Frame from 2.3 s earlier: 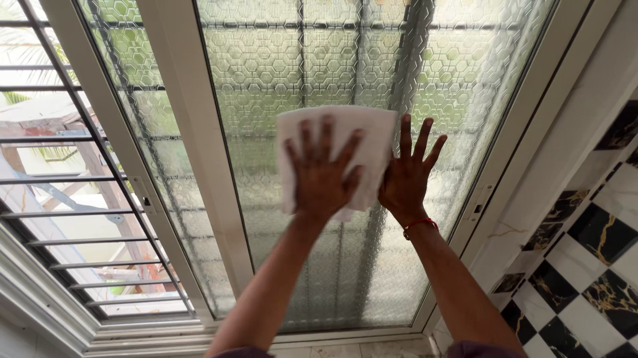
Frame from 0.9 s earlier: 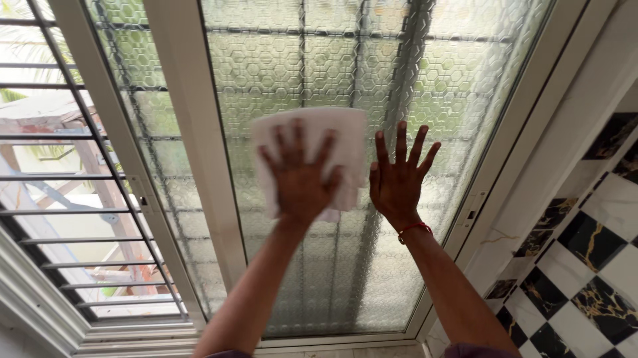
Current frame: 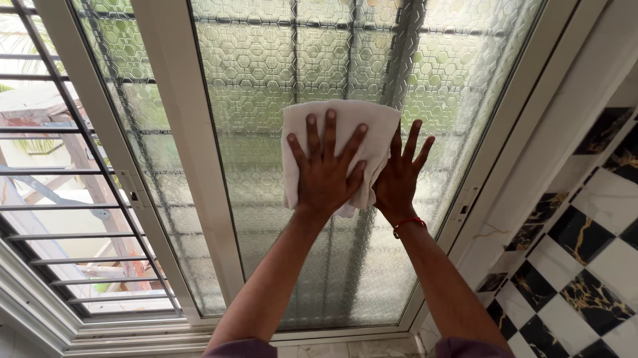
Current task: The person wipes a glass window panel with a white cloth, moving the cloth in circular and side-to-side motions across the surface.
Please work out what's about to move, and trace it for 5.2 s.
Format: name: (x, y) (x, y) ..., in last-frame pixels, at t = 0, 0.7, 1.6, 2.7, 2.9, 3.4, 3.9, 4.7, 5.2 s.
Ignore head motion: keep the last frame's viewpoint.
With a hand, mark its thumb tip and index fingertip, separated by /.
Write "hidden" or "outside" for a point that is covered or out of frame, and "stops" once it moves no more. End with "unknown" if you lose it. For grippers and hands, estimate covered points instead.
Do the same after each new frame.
white cloth: (339, 154) (317, 158) (365, 165) (354, 149) (346, 117) (334, 104) (338, 102) (356, 154) (293, 132)
left hand: (363, 160)/(352, 123) (348, 164)/(335, 127) (240, 133)/(235, 99) (258, 154)/(241, 101) (257, 169)/(242, 100) (239, 182)/(245, 106) (241, 173)/(241, 106) (249, 183)/(245, 106) (247, 185)/(243, 112)
right hand: (382, 158)/(384, 130) (373, 155)/(374, 124) (331, 169)/(341, 135) (317, 148)/(331, 108) (307, 107)/(331, 64) (291, 99)/(319, 49) (286, 114)/(321, 50) (308, 187)/(340, 118) (243, 164)/(264, 92)

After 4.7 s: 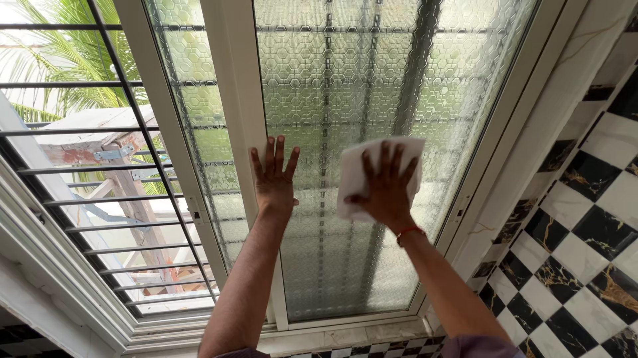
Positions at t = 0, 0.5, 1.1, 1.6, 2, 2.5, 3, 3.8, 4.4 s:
white cloth: (380, 178) (335, 166) (378, 147) (363, 189) (372, 206) (382, 216) (380, 202) (391, 221) (414, 240)
left hand: (298, 202)/(295, 146) (296, 203)/(293, 150) (295, 205)/(297, 145) (297, 204)/(297, 145) (297, 204)/(297, 145) (298, 203)/(296, 178) (322, 215)/(308, 192) (329, 246)/(324, 222) (326, 245)/(325, 222)
right hand: (344, 203)/(366, 151) (298, 190)/(314, 139) (331, 161)/(374, 115) (329, 210)/(347, 165) (337, 218)/(361, 180) (355, 217)/(371, 191) (349, 202)/(371, 175) (363, 217)/(386, 193) (390, 239)/(409, 216)

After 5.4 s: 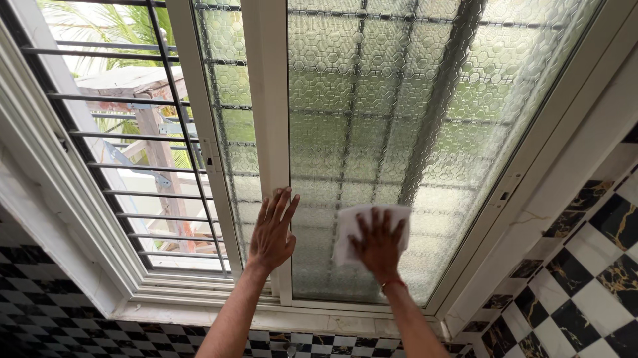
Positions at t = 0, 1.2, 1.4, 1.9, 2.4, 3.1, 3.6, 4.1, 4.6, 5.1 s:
white cloth: (372, 235) (364, 176) (390, 202) (373, 169) (397, 217) (453, 193) (352, 185) (347, 229) (428, 196) (434, 208)
left hand: (285, 232)/(295, 194) (382, 183)/(382, 157) (410, 217)/(420, 194) (392, 177)/(397, 152) (410, 232)/(426, 214) (475, 205)/(493, 184) (369, 195)/(372, 172) (369, 235)/(367, 213) (454, 208)/(464, 182) (443, 224)/(457, 203)
right hand: (349, 235)/(361, 211) (448, 203)/(460, 181) (452, 204)/(462, 184) (457, 204)/(465, 185) (459, 205)/(472, 185) (468, 201)/(485, 183) (463, 202)/(481, 182) (464, 203)/(482, 183) (467, 204)/(481, 185) (430, 221)/(449, 201)

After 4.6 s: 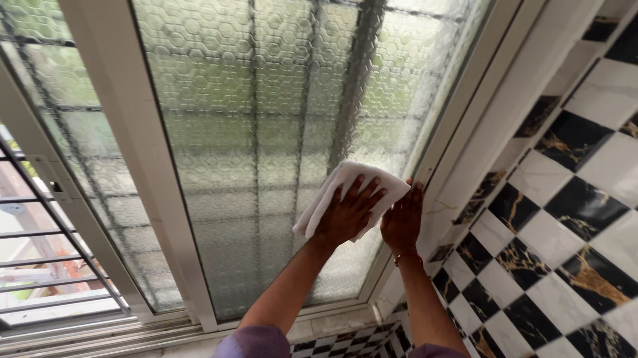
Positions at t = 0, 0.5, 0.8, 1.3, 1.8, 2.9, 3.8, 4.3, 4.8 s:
white cloth: (351, 201) (358, 214) (358, 217) (335, 238) (292, 248) (248, 247) (359, 238) (374, 236) (334, 234)
left hand: (377, 210)/(384, 183) (368, 227)/(379, 205) (318, 230)/(329, 211) (299, 256)/(307, 236) (271, 267)/(283, 242) (219, 272)/(233, 240) (340, 256)/(351, 227) (350, 254)/(365, 226) (306, 251)/(323, 224)
right hand: (389, 203)/(400, 182) (355, 231)/(372, 205) (327, 222)/(353, 201) (306, 254)/(323, 230) (271, 263)/(286, 237) (252, 268)/(241, 240) (353, 254)/(355, 227) (365, 253)/(371, 225) (327, 255)/(329, 228)

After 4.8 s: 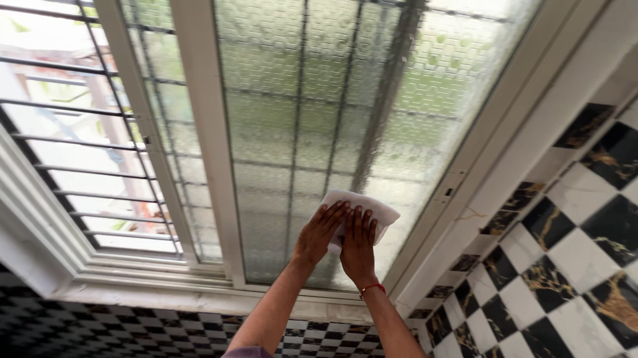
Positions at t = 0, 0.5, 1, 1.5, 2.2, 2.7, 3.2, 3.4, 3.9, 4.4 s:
white cloth: (356, 219) (283, 203) (255, 197) (241, 201) (197, 183) (156, 146) (93, 136) (75, 135) (42, 129) (32, 136)
sliding textured glass window panel: (177, 134) (177, 134) (177, 134) (177, 134) (177, 109) (153, 100) (124, 90) (120, 87) (106, 72) (80, 79)
left hand: (328, 230)/(346, 208) (246, 222)/(270, 192) (215, 207)/(223, 181) (160, 155)/(141, 138) (162, 157)/(148, 148) (119, 145)/(100, 134) (68, 142)/(43, 125) (58, 140)/(25, 123) (13, 132)/outside (2, 132)/outside
right hand: (346, 237)/(351, 212) (272, 224)/(277, 199) (226, 220)/(237, 190) (216, 221)/(227, 189) (190, 199)/(175, 174) (131, 156)/(128, 126) (69, 146)/(64, 117) (53, 143)/(45, 114) (19, 140)/(2, 107) (1, 137)/outside

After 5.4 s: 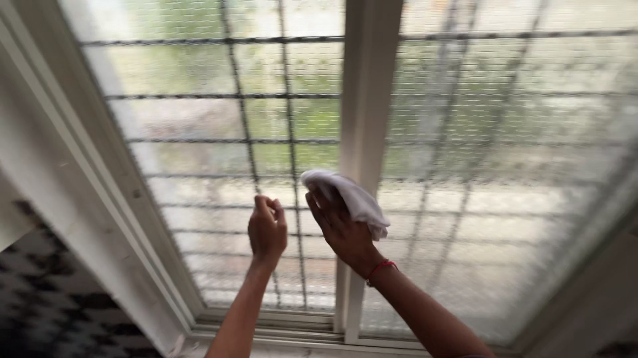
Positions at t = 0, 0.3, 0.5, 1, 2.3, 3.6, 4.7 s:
white cloth: (346, 203) (446, 193) (501, 207) (565, 207) (525, 214) (372, 212) (405, 123)
sliding textured glass window panel: (474, 174) (474, 174) (474, 174) (474, 174) (431, 162) (272, 176) (279, 136)
left hand: (277, 200)/(272, 204) (370, 205)/(371, 196) (437, 215)/(446, 195) (565, 237)/(594, 209) (534, 229)/(549, 197) (380, 220)/(383, 191) (407, 119)/(409, 81)
right hand: (324, 211)/(304, 190) (409, 212)/(423, 171) (457, 211)/(493, 176) (537, 229)/(560, 197) (560, 266)/(562, 228) (394, 219)/(405, 210) (409, 106)/(433, 65)

